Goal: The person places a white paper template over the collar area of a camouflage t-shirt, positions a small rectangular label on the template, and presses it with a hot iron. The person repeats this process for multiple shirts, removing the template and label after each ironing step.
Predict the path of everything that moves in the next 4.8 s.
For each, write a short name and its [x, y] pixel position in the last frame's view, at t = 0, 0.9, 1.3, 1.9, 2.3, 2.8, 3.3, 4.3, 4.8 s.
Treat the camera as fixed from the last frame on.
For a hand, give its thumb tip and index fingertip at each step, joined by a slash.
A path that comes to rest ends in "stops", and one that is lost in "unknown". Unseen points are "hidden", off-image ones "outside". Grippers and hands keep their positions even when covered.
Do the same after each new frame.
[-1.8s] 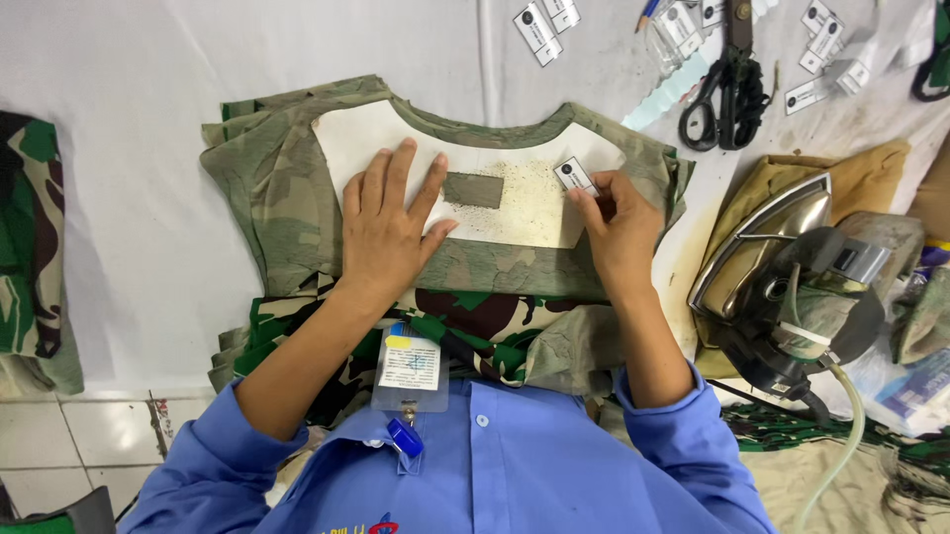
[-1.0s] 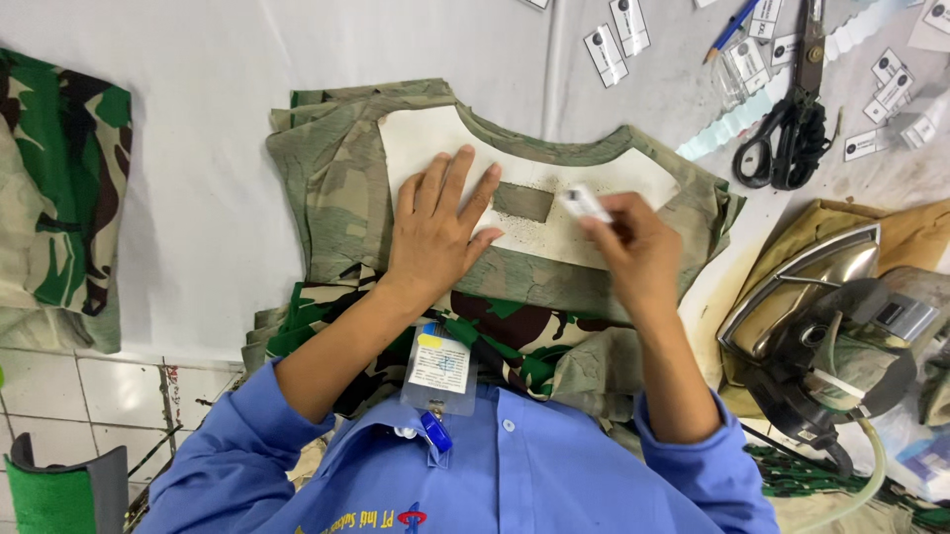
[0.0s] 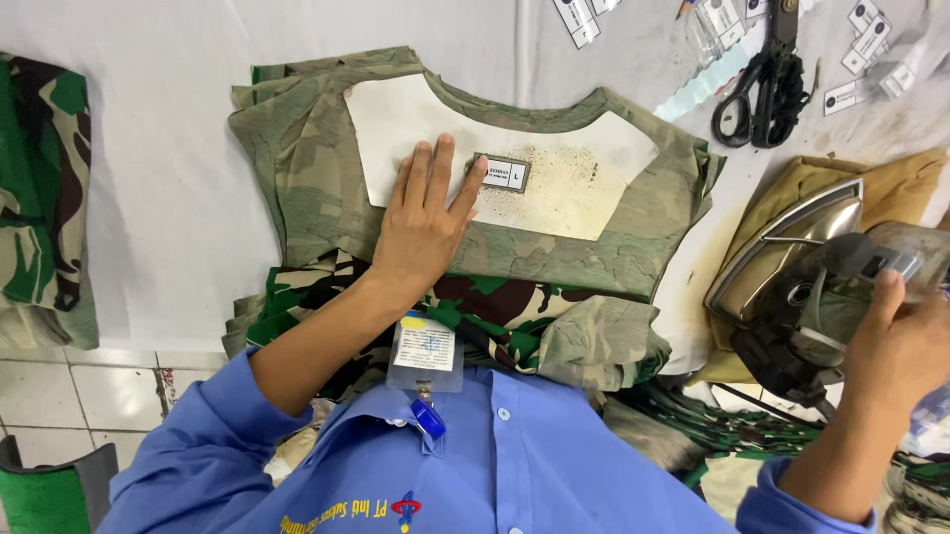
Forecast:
white paper collar template: [502, 163] [502, 163] [502, 163] [489, 105] [491, 14] [491, 14] [491, 14] outside [499, 172]
steam iron with hose: [714, 251] [589, 212] [572, 218] [810, 283] stops
camouflage t-shirt panel: hidden hidden hidden [470, 328] [507, 267] [489, 199] [487, 191] [474, 245] [474, 245]
left hand: [472, 200]/[483, 157] [465, 205]/[474, 158] [413, 155]/[378, 98] [294, 87]/[277, 71] [407, 304]/[393, 296] [370, 119]/[352, 88] [472, 216]/[477, 134] outside [367, 115]/[349, 116]

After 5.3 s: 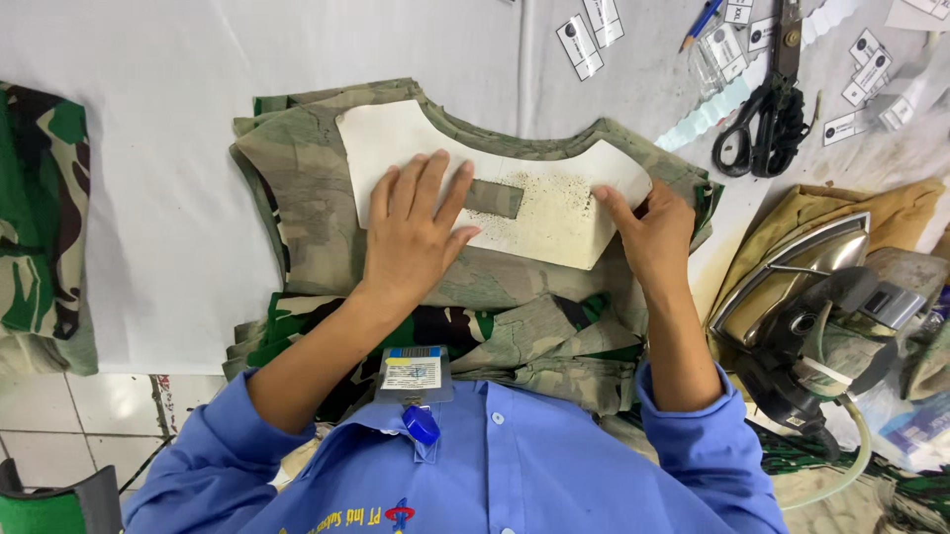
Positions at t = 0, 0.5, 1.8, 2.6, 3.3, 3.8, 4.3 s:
steam iron with hose: [809, 314] [809, 314] [809, 314] [809, 314] [798, 314] [598, 259] [560, 242]
small white size label: [579, 47] [577, 44] [581, 205] [494, 202] [494, 206] [489, 201] hidden
left hand: [477, 225]/[469, 169] [480, 227]/[468, 165] [477, 224]/[466, 167] [477, 225]/[456, 172] [469, 239]/[474, 189] [471, 235]/[470, 188] [462, 232]/[449, 185]
right hand: [601, 187]/[625, 195] [602, 62]/[614, 67] [577, 209]/[574, 208] [855, 288]/[902, 281] [858, 305]/[874, 287] [610, 300]/[620, 229] [541, 284]/[556, 227]

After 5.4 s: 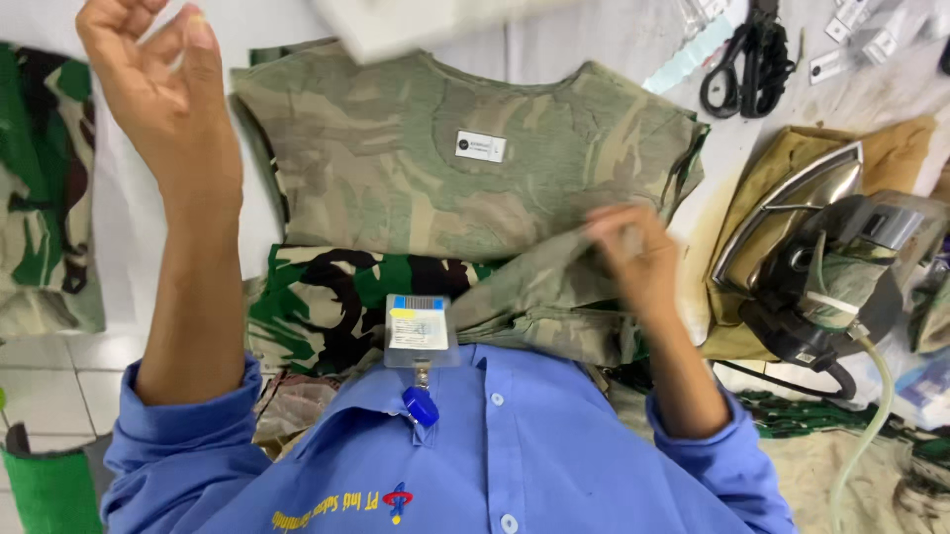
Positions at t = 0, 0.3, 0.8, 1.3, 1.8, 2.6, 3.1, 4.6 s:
white paper collar template: [438, 18] outside outside outside outside outside outside [490, 124]
camouflage t-shirt panel: [512, 289] [488, 240] [490, 206] [471, 191] [469, 181] [475, 224] stops
left hand: [220, 38]/[185, 23] [419, 263]/[387, 232] [388, 173]/[378, 172] [350, 133]/[354, 132] [427, 172]/[381, 84] outside outside [480, 162]/[457, 92]
right hand: [594, 225]/[598, 231] [629, 187]/[630, 174] [684, 120]/[681, 111] [678, 134]/[685, 127] [582, 147]/[572, 126] [583, 112]/[595, 74] [612, 118]/[628, 77] outside

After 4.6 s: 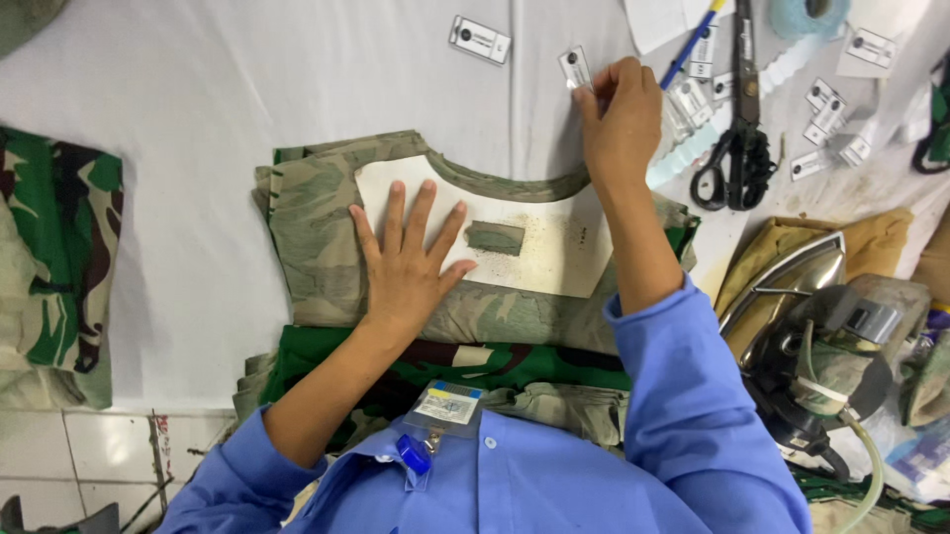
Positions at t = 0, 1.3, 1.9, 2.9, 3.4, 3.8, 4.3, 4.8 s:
white paper collar template: [493, 227] [493, 227] [493, 227] [493, 227] [493, 227] [486, 239] [427, 141] [427, 141]
steam iron with hose: [809, 341] [809, 341] [809, 341] [605, 289] [562, 276] [786, 336] [801, 334] [801, 334]
small white size label: [576, 70] [582, 238] [495, 236] [495, 241] [493, 245] stops
left hand: [482, 261]/[463, 203] [477, 257]/[466, 203] [466, 260]/[466, 214] [443, 263]/[475, 233] [431, 249]/[417, 204] [365, 195]/[366, 187] [361, 316]/[355, 319] [351, 377]/[352, 372]
right hand: [584, 92]/[600, 88] [585, 243]/[588, 246] [570, 252]/[594, 217] [623, 319]/[642, 276] [543, 322]/[559, 275] [838, 318]/[821, 304] [594, 353]/[596, 347] [565, 415]/[563, 405]

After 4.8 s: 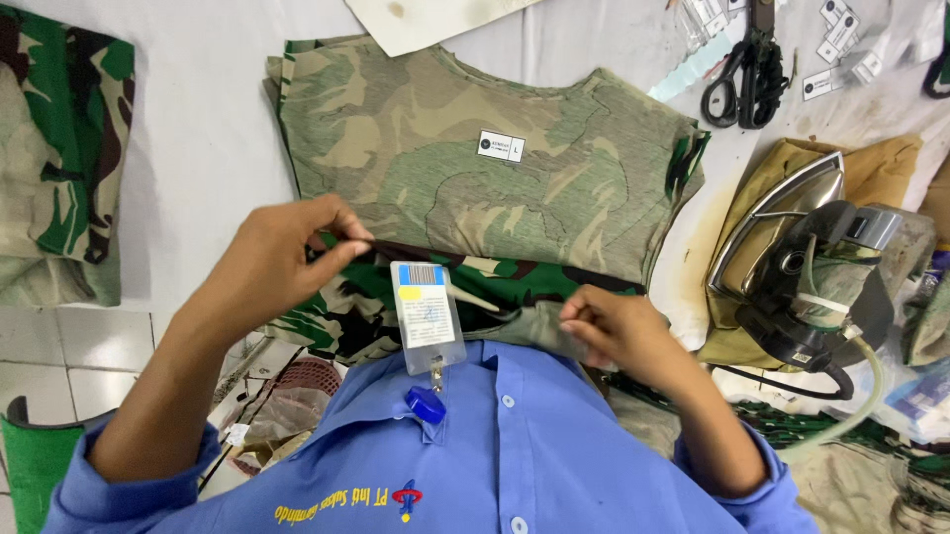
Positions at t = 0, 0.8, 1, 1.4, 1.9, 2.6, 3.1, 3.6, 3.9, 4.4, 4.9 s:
white paper collar template: [433, 18] [433, 18] [433, 18] [433, 18] [433, 18] [433, 18] outside outside [501, 170] [497, 125] [499, 122]
camouflage t-shirt panel: [475, 282] [478, 248] [496, 243] [488, 179] [492, 171] [480, 175] [467, 185] [485, 226] stops
left hand: [360, 255]/[360, 251] [398, 176]/[383, 186] [454, 232]/[420, 197] [348, 115]/[367, 100] [450, 159]/[410, 75] [405, 105]/[396, 51] outside outside [388, 108]/[388, 103] [451, 115]/[452, 86] [475, 156]/[471, 101]
right hand: [569, 322]/[567, 312] [604, 271]/[600, 252] [659, 238]/[645, 216] [637, 149]/[640, 148] [649, 107]/[645, 106] [542, 142]/[546, 106] [453, 96]/[416, 49] [579, 183]/[562, 173] [649, 167]/[626, 159] [607, 143]/[615, 156] [604, 134]/[607, 110]

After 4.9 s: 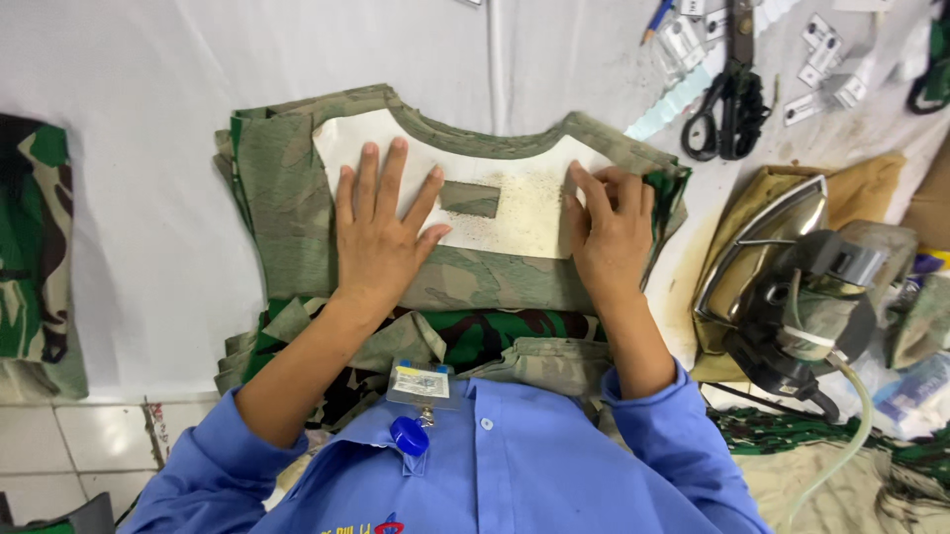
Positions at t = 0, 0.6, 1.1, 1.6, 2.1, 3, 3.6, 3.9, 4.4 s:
small white size label: hidden outside outside [498, 88] [526, 77] [469, 202] stops
small white size label: hidden hidden outside [492, 86] stops
left hand: [448, 223]/[439, 171] [448, 224]/[433, 164] [447, 227]/[434, 165] [449, 229]/[436, 168] [445, 225]/[433, 167] [405, 230]/[449, 196] [412, 231]/[452, 193] [423, 228]/[451, 194] [407, 234]/[450, 195]
right hand: [581, 192]/[583, 171] outside outside [534, 62]/[538, 62] [534, 98]/[544, 85] [853, 260]/[859, 278] [509, 224]/[491, 207] [495, 233]/[483, 209] [843, 270]/[840, 274]

